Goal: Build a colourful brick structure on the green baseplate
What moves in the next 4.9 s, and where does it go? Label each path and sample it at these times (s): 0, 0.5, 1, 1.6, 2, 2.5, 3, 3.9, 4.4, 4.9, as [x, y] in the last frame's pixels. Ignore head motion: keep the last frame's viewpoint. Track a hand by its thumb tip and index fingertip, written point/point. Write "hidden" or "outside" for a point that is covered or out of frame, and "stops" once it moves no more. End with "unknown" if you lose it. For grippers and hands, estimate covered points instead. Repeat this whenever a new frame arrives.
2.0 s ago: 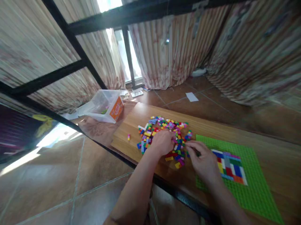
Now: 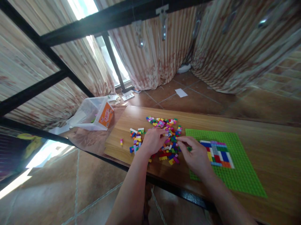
light blue long brick: [168, 134] [175, 139] [174, 143] [173, 141] [176, 138] [201, 142] [223, 143] [214, 144] [214, 150] [213, 149]
left hand: [166, 136]/[169, 138] [176, 143]/[177, 135] [170, 139]/[170, 136] [167, 139]/[169, 136] [173, 138]/[180, 136] [195, 143]/[199, 140] [210, 151]/[209, 137] [213, 153]/[214, 136] [209, 151]/[211, 137] [209, 152]/[212, 138]
right hand: [179, 142]/[176, 141] [177, 142]/[175, 141] [179, 140]/[177, 142] [172, 144]/[171, 141] [180, 143]/[175, 140] [206, 145]/[202, 144] [228, 147]/[224, 147] [216, 146]/[214, 148] [216, 145]/[215, 148] [215, 145]/[214, 150]

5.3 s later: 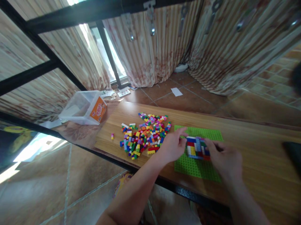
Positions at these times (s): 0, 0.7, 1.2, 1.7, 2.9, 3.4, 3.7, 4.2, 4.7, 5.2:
white long brick: [125, 126] [124, 126] hidden hidden [186, 139] [205, 142] [204, 145] [200, 145] stops
left hand: [184, 140]/[188, 129] [120, 127]/[122, 120] [126, 128]/[129, 126] [127, 130]/[130, 127] [192, 143]/[187, 138] [195, 143]/[195, 140] [192, 147]/[195, 139] [195, 148]/[199, 140] [196, 149]/[201, 141] [184, 139]/[187, 133]
right hand: [206, 139]/[204, 145] [204, 140]/[203, 144] [202, 140]/[202, 144] [200, 140]/[201, 144] [186, 147]/[186, 138] [205, 147]/[203, 143] [205, 147]/[204, 145] [204, 144]/[199, 143] [201, 143]/[199, 144] [209, 144]/[207, 145]

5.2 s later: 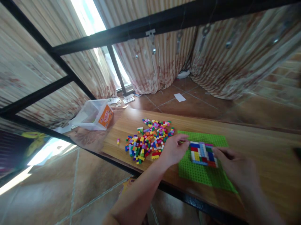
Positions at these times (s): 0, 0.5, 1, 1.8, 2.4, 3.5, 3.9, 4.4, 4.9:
white long brick: [140, 129] [140, 129] [152, 132] [182, 139] [178, 137] [181, 140] [182, 141] [182, 140] [179, 138]
green and yellow brick clump: [141, 131] [141, 131] [139, 128] [185, 143] [185, 142] [187, 144] [185, 146] stops
left hand: [187, 143]/[190, 138] [135, 133]/[138, 126] [138, 131]/[139, 127] [188, 142]/[186, 141] [182, 139]/[183, 140] [185, 141]/[183, 143] [185, 142]/[183, 144] [187, 143]/[184, 144] [183, 139]/[181, 142]
right hand: [212, 148]/[211, 150] [212, 149]/[212, 151] [210, 148]/[209, 149] [189, 142]/[187, 139] [190, 140]/[187, 138] [189, 141]/[187, 143] [186, 140]/[185, 144] [185, 139]/[186, 146] [183, 139]/[183, 145]

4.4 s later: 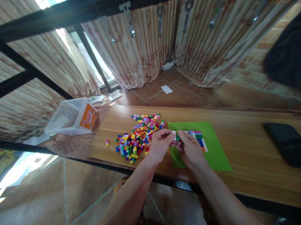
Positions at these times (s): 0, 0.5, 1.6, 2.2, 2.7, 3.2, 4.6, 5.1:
white long brick: [174, 133] [171, 131] [150, 123] [144, 121] [139, 116] [127, 115] hidden hidden
left hand: [179, 134]/[176, 136] [174, 132]/[173, 135] [152, 122]/[151, 121] [148, 119]/[148, 120] [142, 115]/[141, 116] [130, 114]/[130, 115] [145, 133]/[147, 129] [151, 125]/[155, 125]
right hand: [177, 131]/[178, 138] [175, 131]/[175, 137] [174, 129]/[171, 130] [186, 115]/[184, 113] unknown

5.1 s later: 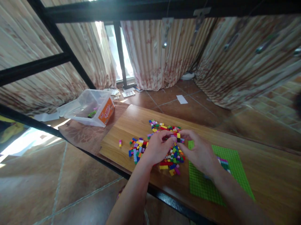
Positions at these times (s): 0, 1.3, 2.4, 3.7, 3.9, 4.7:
pink and yellow brick clump: [179, 137] [184, 148] hidden hidden hidden hidden
yellow long brick: [164, 167] [164, 167] [164, 167] hidden hidden [230, 157]
left hand: [176, 138]/[178, 139] [177, 143]/[179, 142] [169, 145]/[168, 151] [155, 135]/[157, 137] [156, 136]/[157, 138] [199, 163]/[200, 161]
right hand: [178, 143]/[177, 135] [184, 147]/[183, 142] [178, 151]/[176, 150] [161, 162]/[159, 164] [160, 164]/[159, 164] [236, 160]/[228, 157]

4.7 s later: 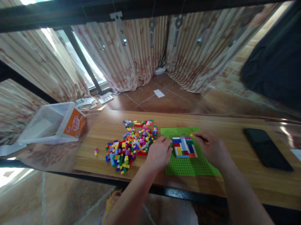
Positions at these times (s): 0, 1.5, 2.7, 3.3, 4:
yellow long brick: [192, 135] [180, 140] stops
left hand: [170, 148]/[172, 146] [178, 149]/[183, 143] [178, 150]/[183, 145] [178, 151]/[183, 146] [132, 132]/[135, 127]
right hand: [196, 137]/[192, 136] [187, 137]/[182, 133] [182, 136]/[181, 137] [180, 138]/[177, 138] [185, 137]/[183, 135]

